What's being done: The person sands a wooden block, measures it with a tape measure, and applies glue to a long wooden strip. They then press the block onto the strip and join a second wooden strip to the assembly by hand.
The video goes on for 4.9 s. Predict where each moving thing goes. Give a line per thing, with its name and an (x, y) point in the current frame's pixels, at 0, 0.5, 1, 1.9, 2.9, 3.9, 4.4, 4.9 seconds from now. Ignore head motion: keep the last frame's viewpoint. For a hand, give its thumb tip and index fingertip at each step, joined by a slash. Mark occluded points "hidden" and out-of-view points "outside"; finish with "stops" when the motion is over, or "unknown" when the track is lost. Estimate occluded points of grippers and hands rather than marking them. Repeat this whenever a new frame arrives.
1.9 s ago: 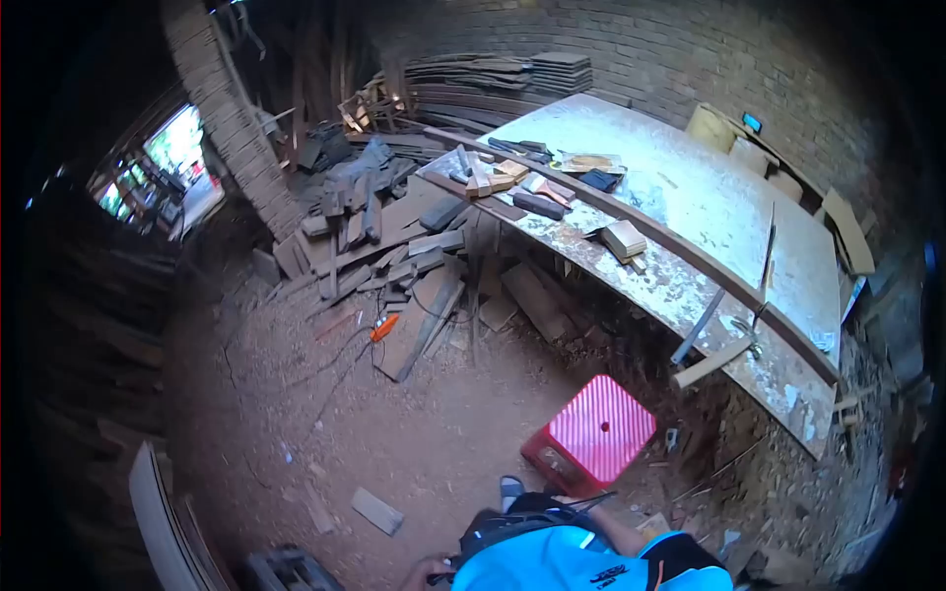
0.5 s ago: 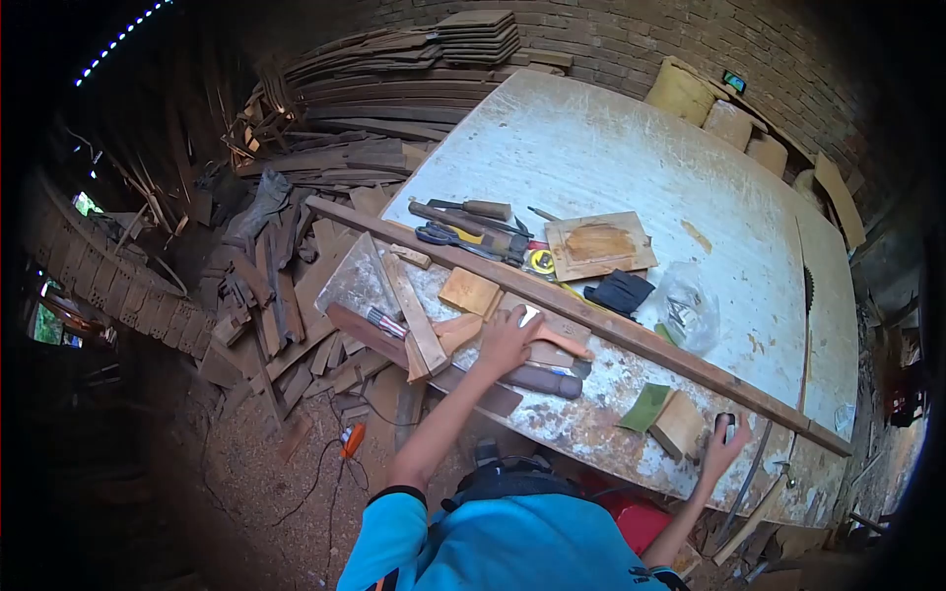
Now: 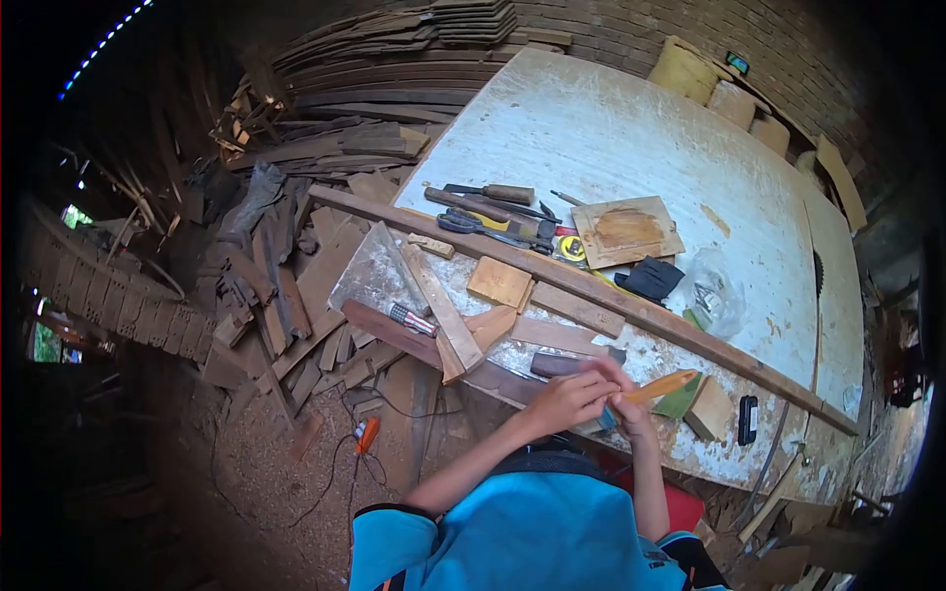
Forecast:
small yellowish wooden block: (500, 282) (507, 282) (492, 267) (651, 386) (652, 380) (694, 381) (716, 387) (722, 393)
green sandpaper piece: (678, 397) (678, 397) (678, 397) (682, 392) (713, 354) (701, 392) (719, 397) hidden
orange-handled paintbrush: (636, 396) (674, 472) (674, 486) (731, 420) stops
thick pale wooden block: (709, 409) (709, 409) (709, 409) (717, 407) (690, 381) hidden hidden hidden
left hand: (605, 397)/(611, 385) (528, 304)/(494, 256) (483, 266)/(486, 252) (601, 356)/(661, 348) (645, 402)/(629, 335) (700, 408)/(689, 361) (718, 407)/(708, 378) (724, 367)/(716, 375)
right hand: (619, 392)/(611, 350) (676, 452)/(672, 438) (684, 469)/(672, 465) (685, 424)/(694, 401) (721, 363)/(717, 368) (692, 409)/(705, 361) (734, 397)/(718, 367) (738, 398)/(717, 368)

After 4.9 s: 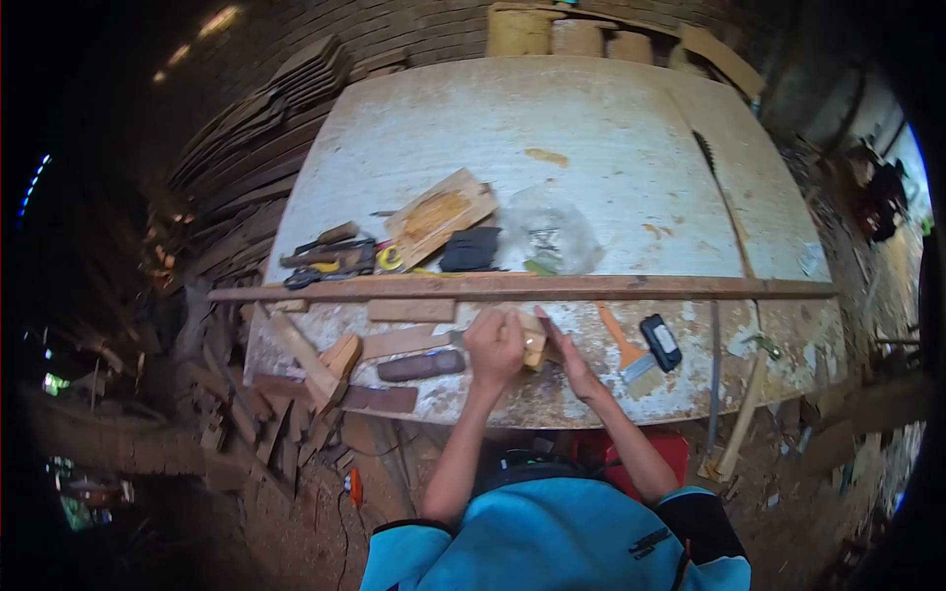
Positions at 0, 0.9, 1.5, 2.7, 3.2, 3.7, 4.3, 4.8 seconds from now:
right hand: (568, 336)/(543, 311) (555, 332)/(530, 303) (558, 310)/(535, 295) (545, 337)/(527, 307) (546, 326)/(533, 305) (553, 338)/(549, 307) (551, 369)/(546, 322) (561, 366)/(528, 340)

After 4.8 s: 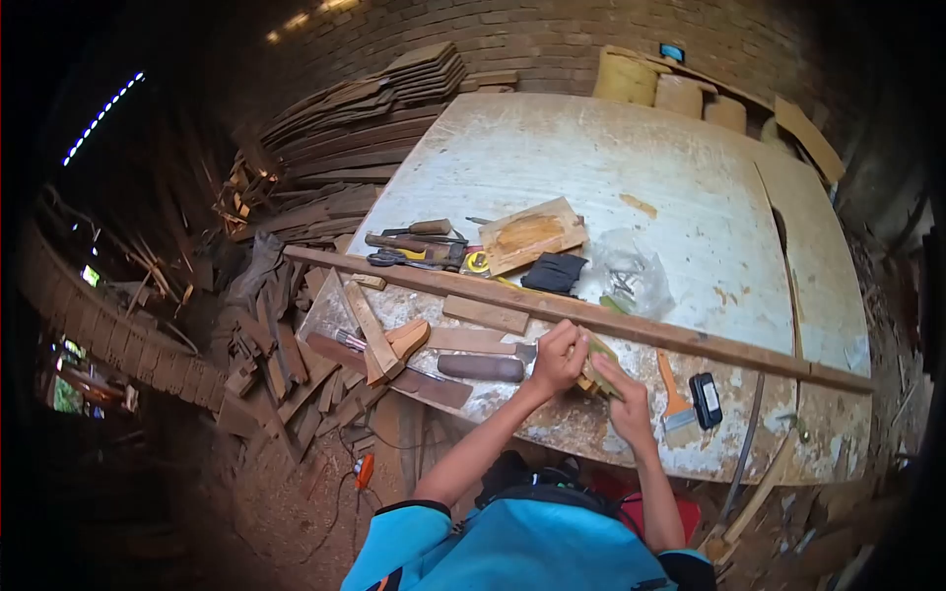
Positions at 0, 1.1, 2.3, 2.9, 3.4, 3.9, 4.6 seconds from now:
small yellowish wooden block: (590, 371) (588, 359) (591, 355) stops
left hand: (586, 333)/(581, 342) (591, 382)/(589, 320) (602, 379)/(601, 330) (589, 374)/(587, 320) stops
right hand: (618, 393)/(596, 361) (592, 384)/(602, 345) (599, 361)/(594, 323) stops

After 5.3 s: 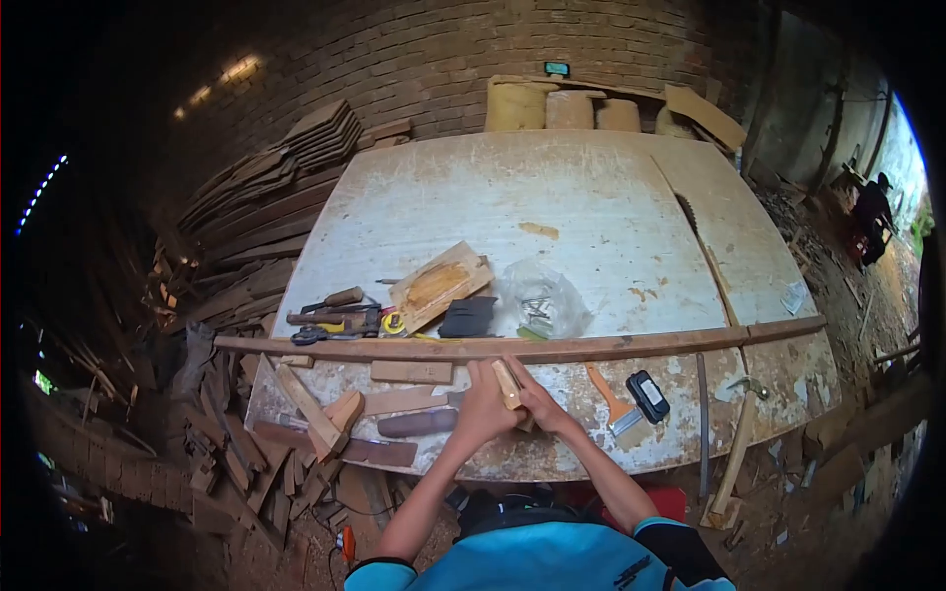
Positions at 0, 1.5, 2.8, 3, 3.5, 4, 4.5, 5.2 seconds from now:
right hand: (522, 393)/(509, 359) (516, 394)/(497, 358) (521, 393)/(503, 364) (521, 381)/(508, 358) (516, 382)/(505, 361) (526, 391)/(512, 366) (524, 373)/(519, 369) (518, 387)/(506, 362)

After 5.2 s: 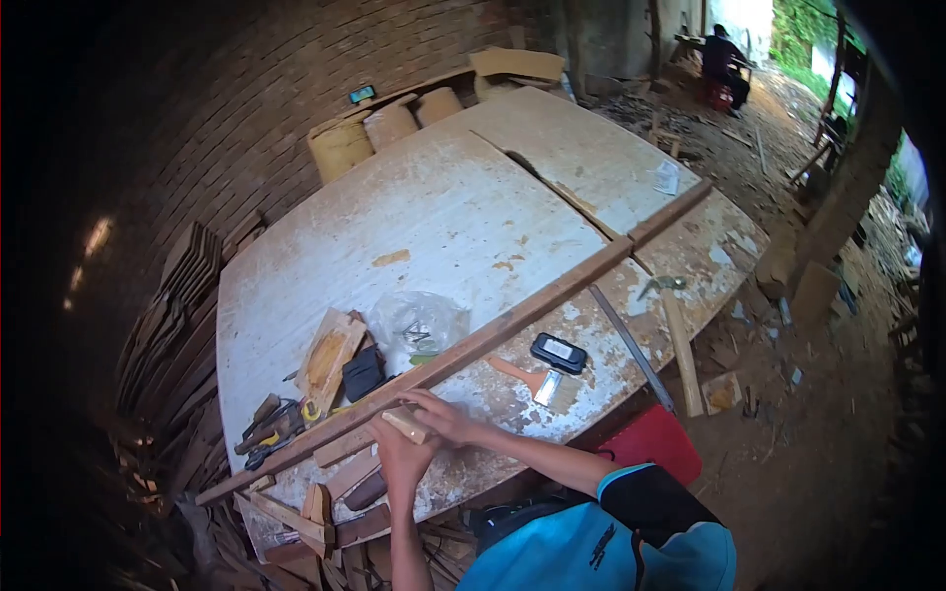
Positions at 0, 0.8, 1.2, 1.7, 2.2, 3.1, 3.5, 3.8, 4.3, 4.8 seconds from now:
small yellowish wooden block: (406, 426) (396, 420) (398, 436) (406, 423) (410, 430) (424, 434) (491, 465) (480, 461) stops
green sandpaper piece: hidden hidden (423, 400) (433, 404) (433, 413) (502, 406) (530, 442) (508, 451) (494, 462) (493, 463)
left hand: (431, 434)/(386, 409) (419, 433)/(373, 411) (409, 454)/(369, 434) (418, 442)/(390, 411) (419, 449)/(397, 419) (430, 452)/(410, 423) (492, 482)/(485, 454) (481, 477)/(465, 449) (487, 480)/(474, 445) (489, 477)/(473, 447)
right hand: (415, 419)/(398, 400) (421, 400)/(417, 388) (411, 416)/(418, 381) (444, 418)/(414, 385) (452, 429)/(415, 399) (510, 432)/(489, 397) (543, 466)/(520, 430) (511, 468)/(498, 438) (503, 474)/(501, 462) (501, 476)/(487, 444)

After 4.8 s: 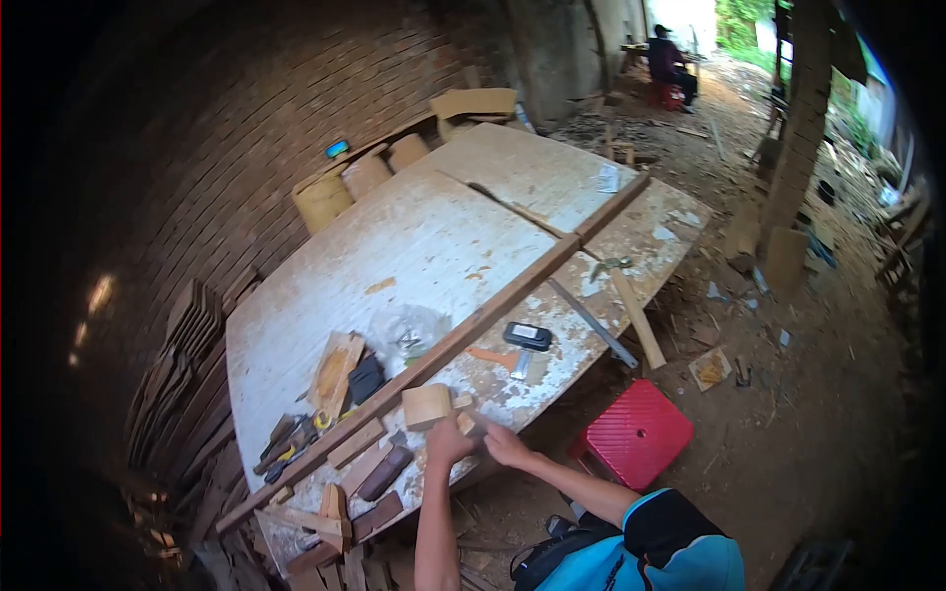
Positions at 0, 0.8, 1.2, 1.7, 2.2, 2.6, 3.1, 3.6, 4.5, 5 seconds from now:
right hand: (489, 438)/(473, 411) (476, 401)/(462, 405) (473, 407)/(462, 407) (465, 414)/(455, 402) (473, 421)/(456, 411) (470, 416)/(457, 409) (467, 415)/(453, 406) (466, 416)/(452, 410) stops

